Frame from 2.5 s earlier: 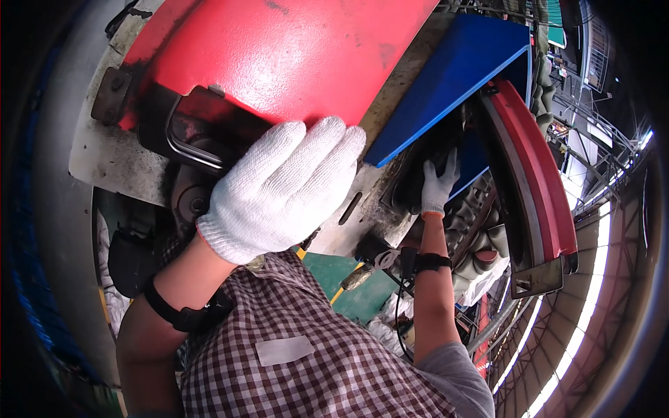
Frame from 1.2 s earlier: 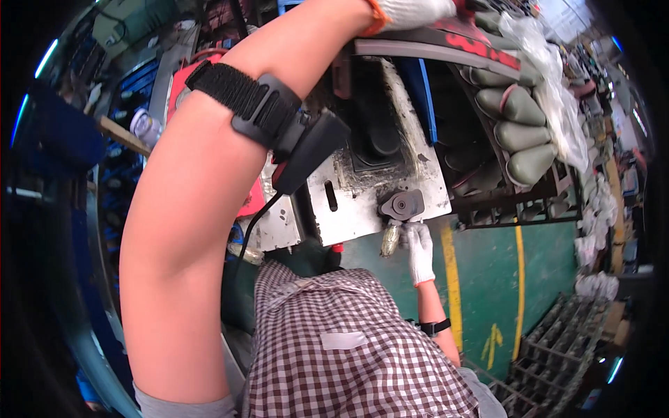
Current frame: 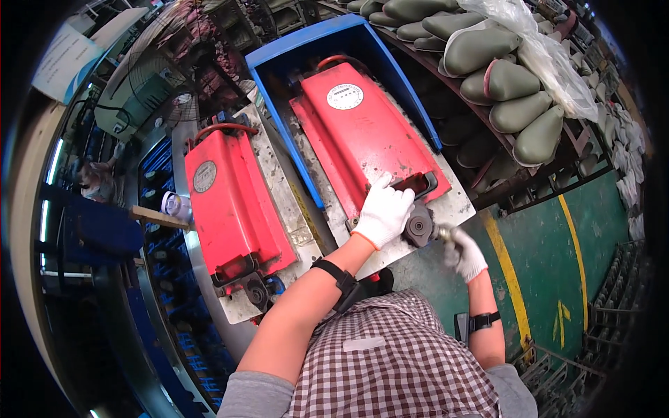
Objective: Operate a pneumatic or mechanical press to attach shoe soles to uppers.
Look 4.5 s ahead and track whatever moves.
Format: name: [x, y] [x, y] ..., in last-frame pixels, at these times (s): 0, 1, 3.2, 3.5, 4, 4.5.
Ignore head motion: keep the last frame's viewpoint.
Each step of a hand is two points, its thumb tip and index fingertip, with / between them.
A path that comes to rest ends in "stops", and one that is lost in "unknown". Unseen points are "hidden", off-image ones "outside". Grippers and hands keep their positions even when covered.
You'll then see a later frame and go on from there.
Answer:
red press lid with grey round label: [230, 204] [220, 219] [124, 269] [124, 269] hidden hidden
cam latch with taped lever and light hub: [257, 294] [269, 294] stops
black shoe on green last: hidden hidden [191, 339] [177, 349] [191, 343] [188, 344]
left hand: [411, 206]/[407, 202] [266, 266]/[254, 269] [184, 330]/[191, 309] [207, 342]/[209, 329] [199, 335]/[200, 338] [223, 399]/[229, 399]
right hand: [456, 229]/[446, 228] [278, 303]/[287, 304] [268, 317]/[257, 302] [227, 340]/[218, 321] [264, 289]/[256, 284] [267, 285]/[259, 279]

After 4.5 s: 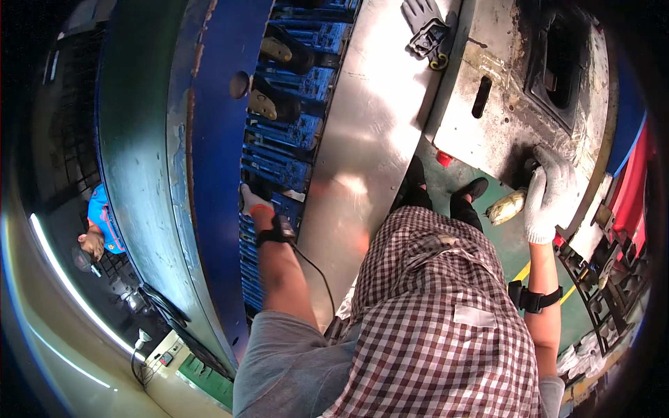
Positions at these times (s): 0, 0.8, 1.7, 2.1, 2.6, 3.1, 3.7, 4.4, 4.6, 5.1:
red press lid with grey round label: hidden hidden hidden hidden [590, 64] [596, 74] [603, 74] stops
cam latch with taped lever and light hub: [528, 183] [528, 183] [528, 183] [528, 183] [544, 187] [567, 205] stops
dark cam latch with taped lever: [611, 280] [611, 280] [611, 280] [611, 280] [611, 280] [611, 280] [601, 255] [601, 260] [600, 259] [598, 255]
black shoe on green last: [258, 189] [464, 119] [619, 97] [621, 160] hidden hidden hidden hidden hidden hidden
left hand: [244, 183]/[250, 183] [407, 166]/[430, 123] unknown
right hand: [543, 169]/[541, 149] [448, 189]/[467, 115] [554, 58]/[578, 48] [534, 212]/[530, 209] [506, 188]/[481, 161] [569, 228]/[568, 215] [606, 267]/[603, 264] stops

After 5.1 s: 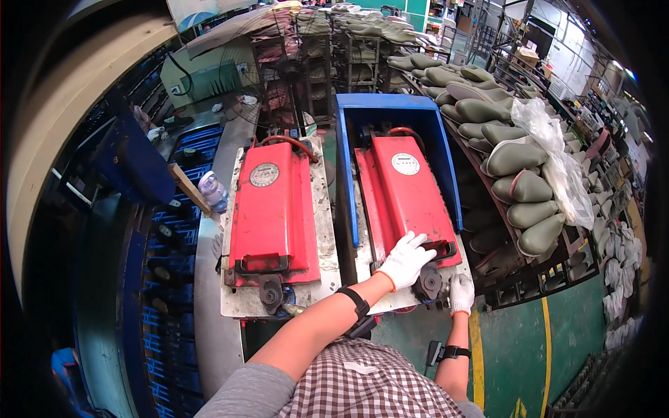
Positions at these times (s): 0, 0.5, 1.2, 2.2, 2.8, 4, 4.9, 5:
black shoe on green last: hidden hidden hidden hidden hidden [405, 226] [236, 300] [210, 300]
left hand: [418, 262]/[432, 253] [419, 261]/[432, 251] [420, 261]/[431, 253] [419, 262]/[432, 252] [421, 263]/[431, 253] [357, 188]/[352, 159] [227, 303]/[237, 280] [229, 316]/[239, 298]
right hand: [453, 275]/[454, 280] [457, 275]/[456, 280] [452, 276]/[452, 279] [453, 275]/[453, 280] [447, 290]/[448, 290] [430, 244]/[420, 236] [299, 296]/[287, 294] [258, 305]/[254, 292]

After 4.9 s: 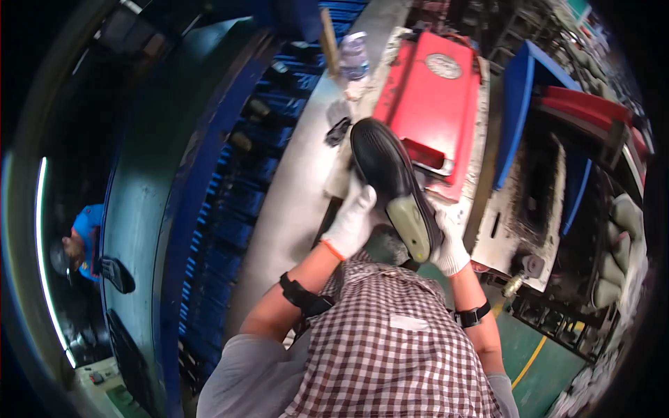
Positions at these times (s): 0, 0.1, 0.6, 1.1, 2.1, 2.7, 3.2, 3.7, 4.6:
red press lid with white round label: [591, 117] [591, 117] [591, 117] [591, 117] [591, 117] [591, 117] [591, 117] [617, 148] [555, 177]
black shoe on green last: [393, 188] [350, 173] [254, 193] [240, 169] [240, 169] hidden hidden hidden hidden
black shoe on green last: hidden hidden hidden hidden [256, 230] [530, 197] [540, 172] [546, 166] hidden
left hand: [363, 184]/[369, 159] [347, 200]/[358, 181] [249, 186]/[247, 187] [217, 196]/[201, 200] [251, 259]/[260, 245] [491, 219]/[479, 171] [597, 138]/[583, 89] unknown
right hand: [440, 211]/[416, 200] [388, 199]/[380, 181] [419, 204]/[416, 187] [425, 208]/[423, 192] [416, 207]/[415, 193] [516, 227]/[537, 205] [526, 192]/[543, 177] [527, 193]/[544, 179] [512, 283]/[505, 282]

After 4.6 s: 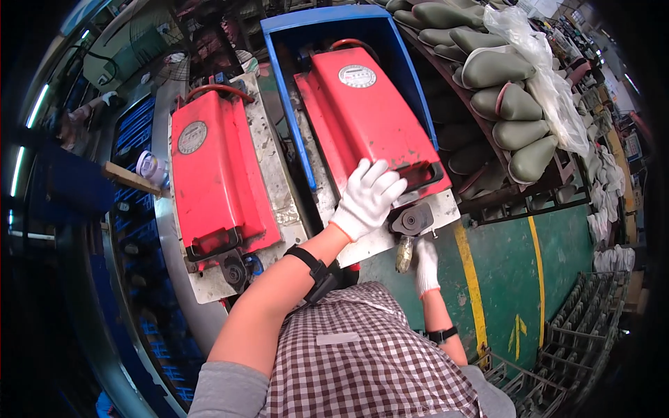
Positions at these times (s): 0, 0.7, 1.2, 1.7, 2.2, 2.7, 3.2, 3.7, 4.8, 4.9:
left hand: [386, 196]/[402, 180] [362, 217]/[377, 195] [238, 244]/[224, 229] [243, 245]/[236, 238] [246, 241]/[244, 238] [248, 238]/[244, 236] [252, 237]/[246, 231] [256, 239]/[245, 229] stops
right hand: [420, 237]/[414, 240] [445, 228]/[444, 227] [272, 275]/[272, 262] [255, 279]/[257, 266] [254, 278]/[260, 266] [256, 279]/[265, 264] [258, 277]/[267, 262] [260, 275]/[270, 264] [264, 275]/[277, 261] [264, 274]/[278, 262]

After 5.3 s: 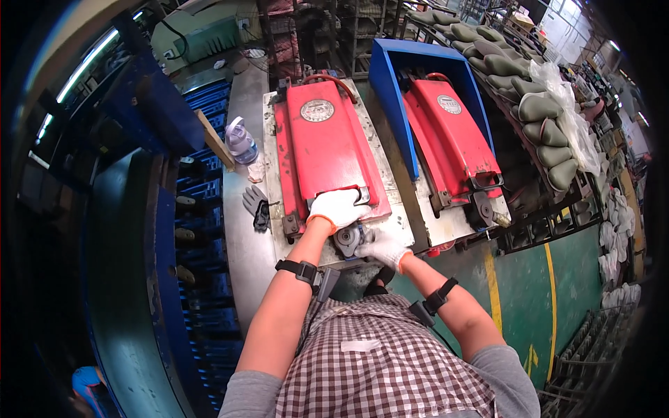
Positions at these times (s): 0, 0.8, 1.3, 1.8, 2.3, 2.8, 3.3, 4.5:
red press lid with grey round label: [328, 148] [327, 137] [330, 71] [298, 100] [298, 100] [298, 100] hidden hidden
black shoe on green last: hidden hidden [324, 163] [326, 240] [323, 270] [277, 286] [208, 308] [204, 306]
left hand: [370, 210]/[354, 204] [365, 183]/[351, 178] [324, 110]/[319, 70] [246, 213]/[264, 203] [247, 255]/[259, 241] [243, 288]/[262, 272] [196, 299]/[181, 307] [223, 371]/[222, 378]
right hand: [355, 251]/[364, 250] [339, 266]/[345, 271] [315, 184]/[329, 150] [380, 246]/[348, 231] [373, 263]/[344, 254] [286, 287]/[276, 271] [338, 248]/[326, 242] [343, 247]/[331, 243]

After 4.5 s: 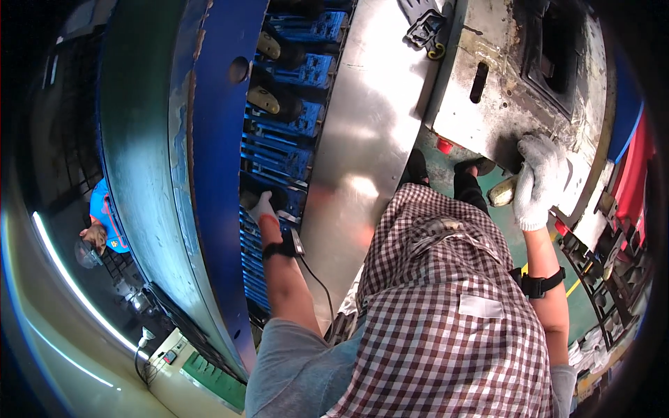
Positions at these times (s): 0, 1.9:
black shoe on green last: [261, 196] [567, 34]
right hand: [528, 161]/[523, 145] [541, 40]/[560, 24]

